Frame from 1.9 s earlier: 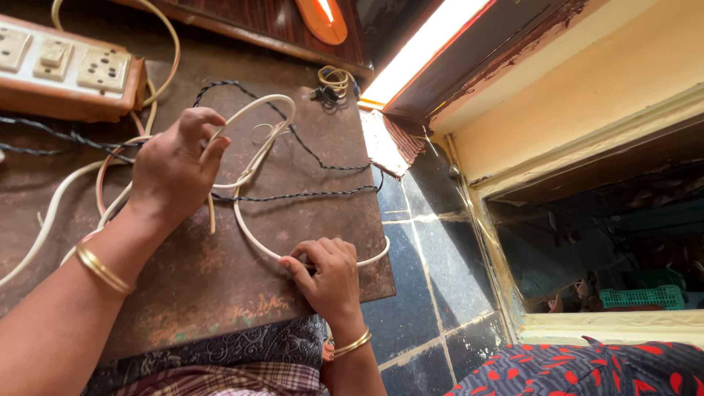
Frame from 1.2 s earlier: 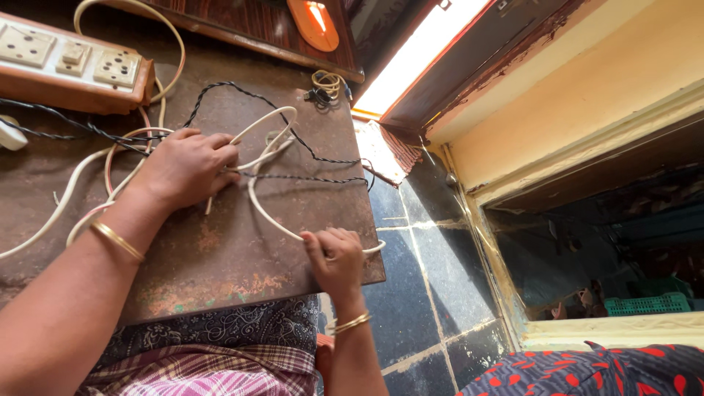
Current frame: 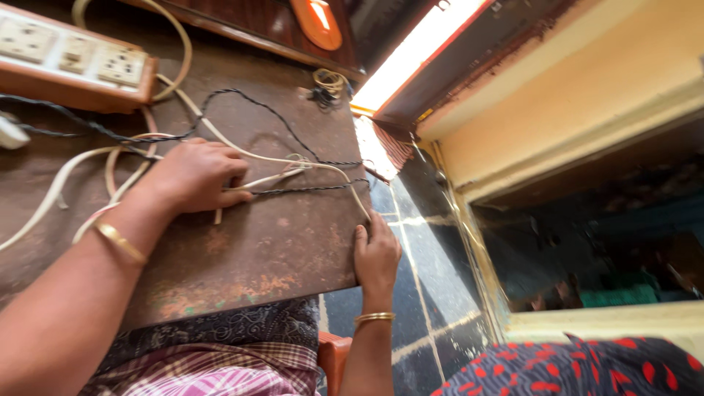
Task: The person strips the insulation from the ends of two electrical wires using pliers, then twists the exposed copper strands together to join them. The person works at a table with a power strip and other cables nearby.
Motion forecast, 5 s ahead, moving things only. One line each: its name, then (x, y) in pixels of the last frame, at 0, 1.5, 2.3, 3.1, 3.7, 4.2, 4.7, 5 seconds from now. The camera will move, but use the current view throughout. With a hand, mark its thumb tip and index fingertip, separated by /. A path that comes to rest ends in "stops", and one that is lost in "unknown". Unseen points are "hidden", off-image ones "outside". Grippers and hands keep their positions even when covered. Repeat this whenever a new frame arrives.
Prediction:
white electrical cable: (332, 168) (268, 183) (302, 212) (291, 189) (258, 186) (286, 183) (284, 190) (293, 198)
white plug with cord: (10, 132) (10, 132) (10, 132) (10, 132) (10, 132) (10, 132) (10, 132) (103, 176)
black twisted wire: (299, 189) (267, 157) (315, 245) stops
left hand: (246, 201)/(229, 184) (223, 128)/(226, 109) (166, 123)/(170, 104) (162, 116)/(166, 120) (164, 113)/(168, 107) (209, 152)/(175, 91) (111, 201)/(36, 150) (125, 183)/(83, 193)
right hand: (362, 225)/(373, 211) (279, 207)/(287, 182) (401, 256)/(400, 264) (212, 182)/(215, 150) (290, 199)/(287, 194) (323, 200)/(322, 195) (320, 207)/(318, 203) (320, 212)/(319, 205)

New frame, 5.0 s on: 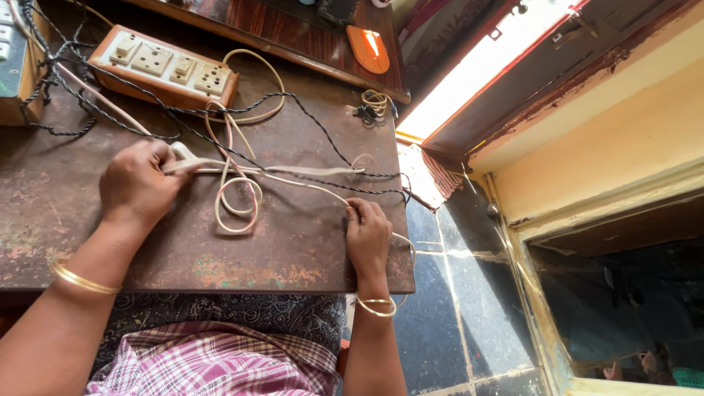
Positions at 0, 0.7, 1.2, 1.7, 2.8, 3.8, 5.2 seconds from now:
white electrical cable: (328, 191) (324, 209) (363, 246) (348, 252) (282, 285) (229, 326) (198, 287)
white plug with cord: (181, 156) (166, 161) stops
looped cream and pink cord: (238, 200) (192, 193) (254, 186) (250, 197) (191, 112) stops
left hand: (197, 165)/(166, 170) (279, 220)/(284, 177) (260, 197)/(253, 176) (267, 179)/(246, 180) (299, 232)/(297, 247) (295, 217)/(285, 214) (250, 131)/(264, 134)
right hand: (351, 206)/(350, 201) (332, 216)/(337, 216) (439, 279)/(434, 281) (425, 265)/(438, 256) (289, 302)/(294, 299) (317, 271)/(318, 248) (98, 200)/(73, 173)

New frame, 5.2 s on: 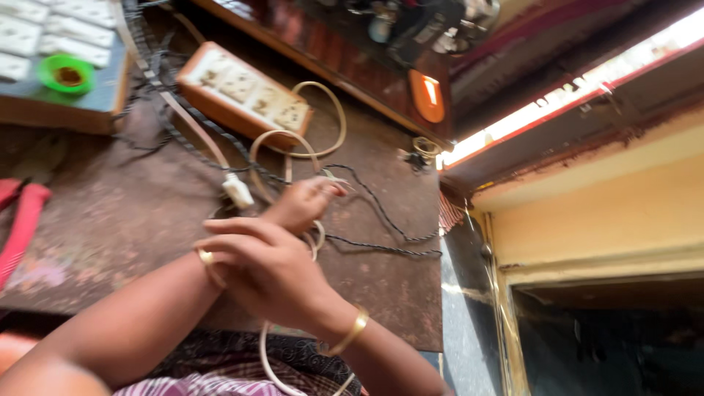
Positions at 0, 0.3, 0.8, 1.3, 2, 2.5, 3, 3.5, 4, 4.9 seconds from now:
white electrical cable: (264, 341) (259, 353) (293, 280) (301, 288) (300, 295) (300, 278) (298, 276) (296, 267) (311, 256) (316, 275)
red-handled pliers: (28, 189) (28, 189) (91, 184) (85, 200) (70, 215) (152, 166) (418, 173) (380, 188) (370, 188) (375, 184)
left hand: (335, 188)/(344, 188) (338, 199)/(328, 199) (336, 217)/(348, 200) (339, 217)/(344, 205) (338, 222)/(341, 218) (311, 196)/(322, 194) (323, 178)/(321, 188) (316, 170)/(321, 174) (330, 175)/(337, 166) (335, 199)/(337, 190)
right hand: (220, 273)/(207, 247) outside (51, 250)/(59, 231) (90, 234)/(96, 226) (81, 251)/(90, 229) (162, 239)/(156, 217) (379, 208)/(388, 205) (369, 217)/(374, 218) (367, 226)/(370, 224) (365, 211)/(374, 206)

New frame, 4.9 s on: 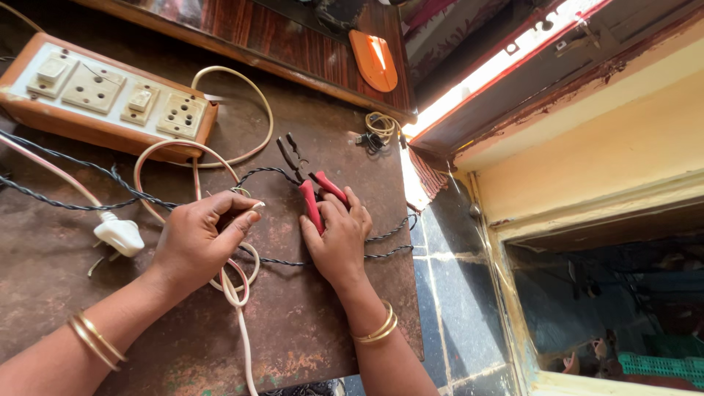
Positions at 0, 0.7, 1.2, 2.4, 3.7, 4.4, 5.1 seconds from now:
white electrical cable: (242, 324) (245, 338) (244, 342) (245, 342) (249, 341) (250, 330) (259, 323)
red-handled pliers: (308, 185) (301, 193) (301, 193) (301, 193) (303, 196) (380, 162) (347, 197)
left hand: (253, 219)/(255, 206) (264, 238)/(267, 221) (258, 250)/(275, 230) (271, 243)/(271, 241) (241, 209)/(246, 221) (248, 231)/(262, 238) (206, 198)/(222, 194)
right hand: (303, 220)/(314, 210) (277, 241)/(284, 229) (290, 241)/(284, 236) (283, 249)/(286, 244) (315, 226)/(325, 218) (372, 230)/(376, 212) (332, 263)/(338, 243)

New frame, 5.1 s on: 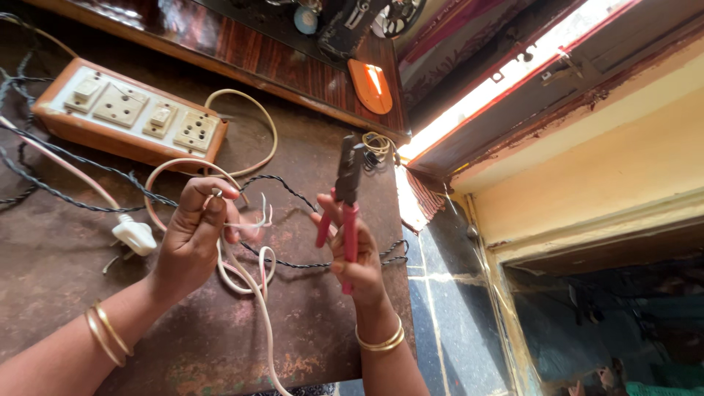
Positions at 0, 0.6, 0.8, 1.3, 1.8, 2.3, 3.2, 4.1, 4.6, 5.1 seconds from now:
white electrical cable: (265, 317) (251, 320) (253, 323) (255, 329) (256, 332) (259, 334) (268, 331) (269, 345) (282, 337) (277, 325)
red-handled pliers: (348, 204) (283, 222) (281, 225) (274, 233) (272, 230) (279, 223) (245, 204) (290, 219) (334, 220) (341, 214)
left hand: (222, 201)/(236, 199) (235, 208)/(186, 145) (242, 222)/(200, 157) (244, 235)/(212, 169) (244, 235)/(223, 161) (255, 230)/(248, 180) (235, 203)/(255, 220) (300, 297)/(275, 197) (294, 267)/(291, 256) (242, 221)/(257, 238)
right hand: (333, 263)/(338, 245) (279, 264)/(299, 262) (277, 264)/(300, 264) (276, 270)/(295, 267) (278, 263)/(286, 251) (297, 248)/(305, 229) (271, 255)/(279, 218) (279, 257)/(290, 247) (299, 255)/(316, 253) (319, 240)/(334, 246)

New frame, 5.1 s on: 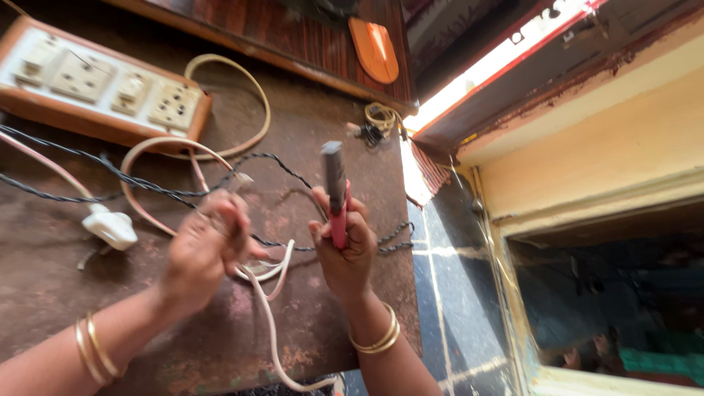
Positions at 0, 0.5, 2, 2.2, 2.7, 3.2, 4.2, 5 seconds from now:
white electrical cable: (269, 319) (244, 315) (252, 324) (252, 329) (258, 332) (264, 339) (270, 340) (274, 344)
red-handled pliers: (337, 198) (302, 221) (290, 232) (269, 234) (273, 235) (279, 239) (272, 229) (280, 241)
left hand: (227, 208)/(245, 226) (205, 195)/(220, 223) (257, 257)/(266, 226) (258, 265)/(260, 200) (264, 265)/(265, 222) (270, 263)/(270, 223) (261, 262)/(268, 211) (266, 272)/(276, 229)
right hand: (313, 227)/(330, 233) (279, 241)/(308, 243) (296, 234)/(321, 203) (285, 244)/(301, 209) (298, 227)/(310, 196) (302, 233)/(312, 217) (284, 240)/(307, 240) (305, 225)/(322, 200)

